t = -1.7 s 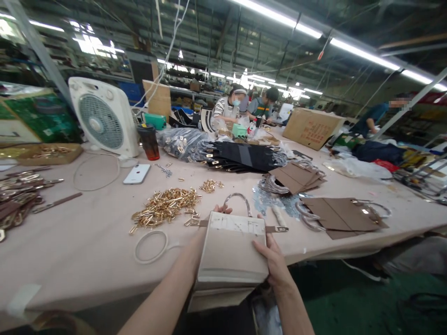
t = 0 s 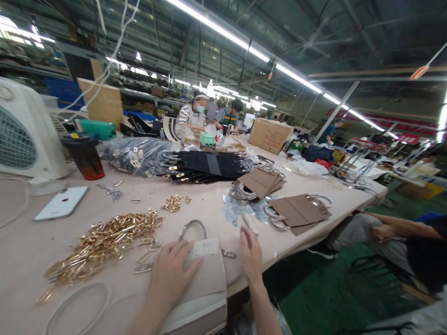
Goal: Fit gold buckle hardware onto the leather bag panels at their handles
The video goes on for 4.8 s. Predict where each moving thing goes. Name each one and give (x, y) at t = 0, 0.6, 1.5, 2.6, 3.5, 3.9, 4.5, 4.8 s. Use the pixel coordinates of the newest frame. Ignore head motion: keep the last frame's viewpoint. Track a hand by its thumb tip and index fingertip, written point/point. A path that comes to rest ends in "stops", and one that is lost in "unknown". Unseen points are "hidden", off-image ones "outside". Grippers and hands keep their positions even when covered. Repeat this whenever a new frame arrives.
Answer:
small silver backing plate: hidden (239, 227) (182, 261) (183, 259) (182, 260) (189, 257) stops
right hand: (243, 235)/(241, 227) (235, 225)/(237, 223) (195, 253)/(190, 257) (195, 252)/(190, 253) (194, 253)/(190, 255) (234, 232)/(231, 228) (238, 227)/(237, 227) (239, 229)/(237, 229)

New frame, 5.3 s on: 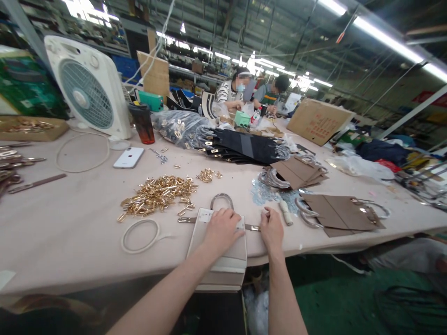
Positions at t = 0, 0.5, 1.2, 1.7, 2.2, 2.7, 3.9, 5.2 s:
small silver backing plate: (266, 213) (267, 216) (240, 223) stops
small silver backing plate: hidden hidden hidden hidden hidden hidden (261, 203) (256, 215)
left hand: (243, 233)/(241, 222) (242, 230)/(238, 225) (245, 232)/(239, 221) (244, 230)/(239, 221) (243, 231)/(239, 221) (241, 230)/(239, 220) (242, 234)/(240, 221) (210, 230)/(211, 215)
right hand: (265, 215)/(263, 210) (266, 215)/(263, 211) (244, 225)/(243, 222) (241, 225)/(239, 221) (240, 225)/(238, 222) (240, 224)/(238, 221) (262, 201)/(261, 202) (258, 219)/(254, 213)

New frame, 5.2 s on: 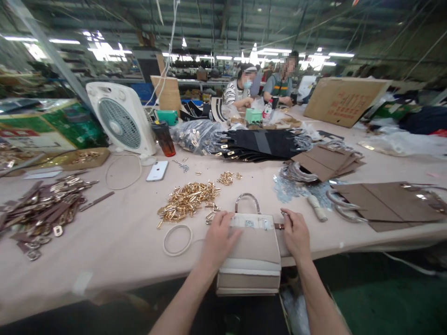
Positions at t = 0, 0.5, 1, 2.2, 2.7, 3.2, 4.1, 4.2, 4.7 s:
hand tool with white wrapped handle: (317, 207) (317, 207) (317, 207) (317, 207) (317, 207) (317, 207) (316, 205) (325, 204) (296, 218)
small silver backing plate: (284, 213) (283, 215) (282, 216) (232, 222) stops
left hand: (239, 231)/(238, 216) (234, 227)/(233, 221) (233, 224)/(232, 223) (236, 231)/(236, 217) (235, 230)/(236, 215) (238, 232)/(234, 216) (270, 243)/(271, 228) (269, 241)/(270, 227) (268, 239)/(269, 228)
right hand: (287, 217)/(282, 211) (284, 217)/(281, 214) (284, 218)/(280, 214) (234, 219)/(231, 221) (235, 218)/(231, 218) (271, 211)/(271, 203) (318, 209)/(319, 201) (325, 208)/(323, 203) (312, 208)/(302, 207)

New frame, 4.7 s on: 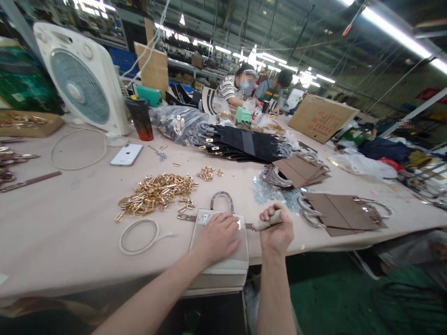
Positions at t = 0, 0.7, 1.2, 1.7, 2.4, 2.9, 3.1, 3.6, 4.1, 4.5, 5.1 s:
hand tool with white wrapped handle: (269, 221) (251, 232) (247, 230) (243, 211) (245, 208) (244, 216) (255, 213) (245, 218) (256, 239) (255, 237) (247, 231)
left hand: (240, 241)/(242, 229) (240, 240)/(242, 227) (239, 241)/(240, 228) (239, 241)/(239, 221) (241, 240)/(237, 216) (241, 240)/(237, 217) (241, 241)/(237, 217) (241, 240)/(237, 218) (239, 239)/(238, 215) (224, 230)/(227, 216) (220, 225)/(226, 219)
right hand: (285, 213)/(276, 211) (264, 224)/(254, 237) (257, 221)/(248, 234) (246, 196)/(242, 213) (251, 186)/(248, 200) (256, 196)/(252, 210) (266, 199)/(259, 214) (255, 200)/(252, 217) (277, 227)/(268, 239) (274, 225)/(265, 237) (265, 218)/(255, 232)

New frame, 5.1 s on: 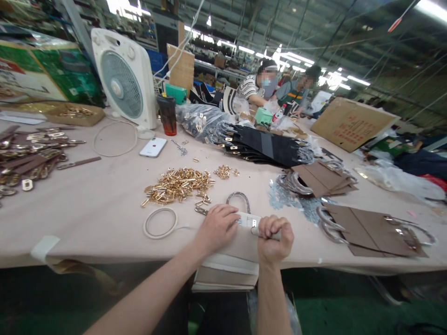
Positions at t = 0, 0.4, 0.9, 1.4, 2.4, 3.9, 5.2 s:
hand tool with white wrapped handle: (266, 234) (251, 227) (246, 223) (245, 212) (246, 209) (245, 215) (249, 215)
right hand: (286, 223)/(274, 235) (268, 219)/(256, 230) (258, 213)/(249, 225) (249, 200)/(243, 214) (254, 187)/(248, 201) (253, 193)/(249, 206) (261, 204)/(255, 216)

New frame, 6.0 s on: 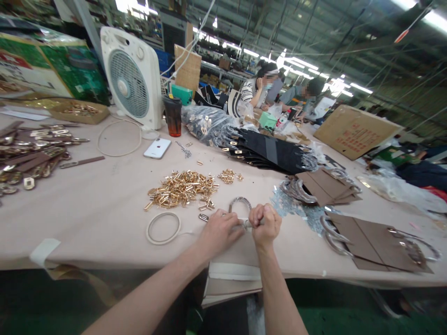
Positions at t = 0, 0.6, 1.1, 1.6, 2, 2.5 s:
hand tool with white wrapped handle: (255, 221) (254, 219) (261, 221) (264, 222) (254, 224) (264, 228)
right hand: (267, 206)/(261, 220) (264, 206)/(259, 220) (269, 207)/(265, 221) (278, 206)/(273, 221) (264, 208)/(260, 222) (277, 214)/(271, 228)

